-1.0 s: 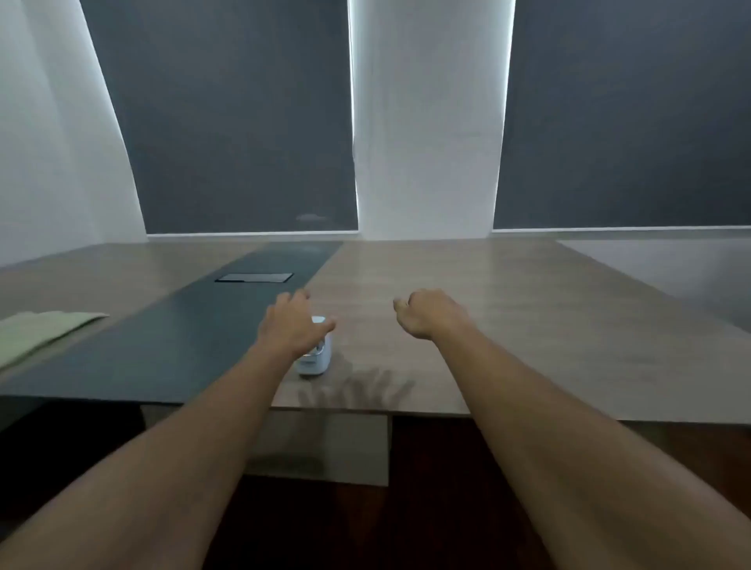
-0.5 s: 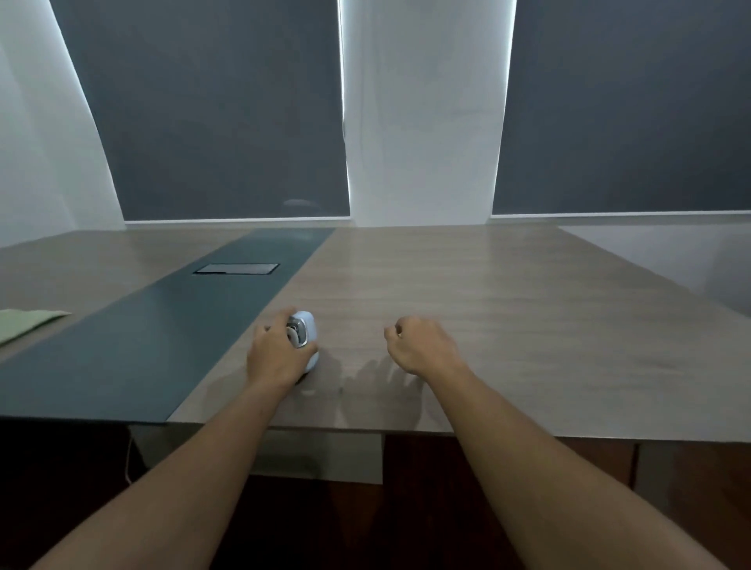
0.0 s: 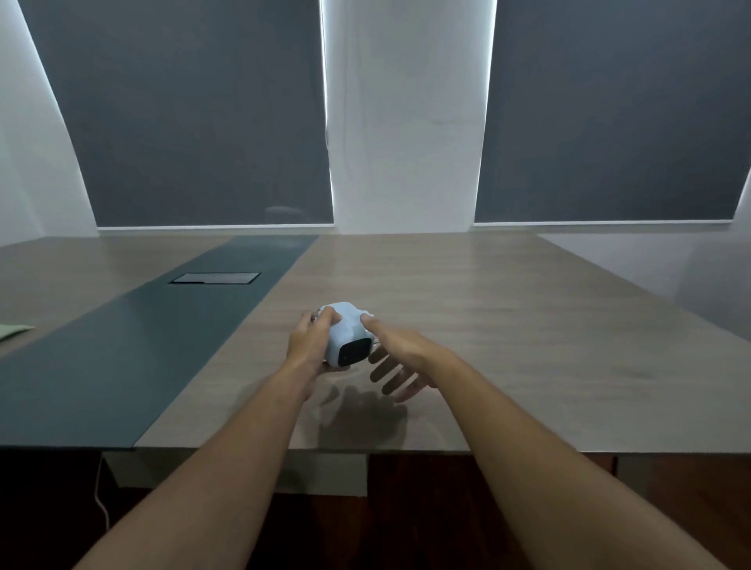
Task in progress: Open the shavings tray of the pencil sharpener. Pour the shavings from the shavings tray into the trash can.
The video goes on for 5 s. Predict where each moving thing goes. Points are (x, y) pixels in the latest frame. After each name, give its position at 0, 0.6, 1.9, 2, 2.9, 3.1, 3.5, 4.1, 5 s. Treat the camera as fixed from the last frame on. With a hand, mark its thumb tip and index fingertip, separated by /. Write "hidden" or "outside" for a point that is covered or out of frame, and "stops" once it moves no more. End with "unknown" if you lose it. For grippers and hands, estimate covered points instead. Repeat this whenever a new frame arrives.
light blue pencil sharpener: (346, 334) (379, 332) (376, 357) (371, 357) hidden hidden hidden hidden hidden
translucent blue shavings tray: hidden hidden (459, 359) (463, 356) outside outside outside outside outside
left hand: (335, 320)/(337, 316) (372, 317)/(374, 308) (389, 373)/(370, 329) (386, 375)/(358, 331) outside outside outside outside outside
right hand: (365, 316)/(371, 365) (389, 324)/(386, 353) (465, 379)/(479, 357) (467, 377)/(483, 355) outside outside outside outside outside

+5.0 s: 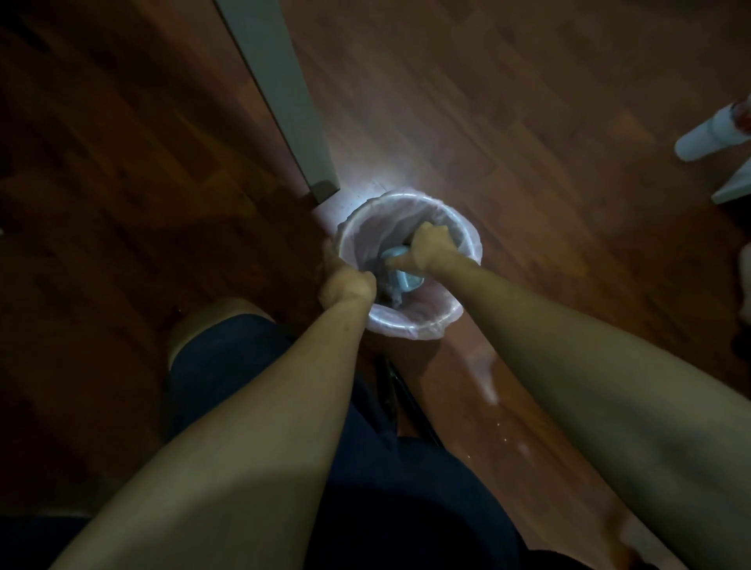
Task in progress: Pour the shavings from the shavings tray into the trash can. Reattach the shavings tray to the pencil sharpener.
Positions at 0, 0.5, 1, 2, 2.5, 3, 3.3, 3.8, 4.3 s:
translucent blue shavings tray: (401, 270) (408, 236) outside hidden hidden hidden hidden hidden hidden
left hand: (359, 271)/(324, 239) (352, 226)/(333, 219) outside unknown
right hand: (388, 261)/(410, 250) (372, 213)/(416, 217) outside unknown

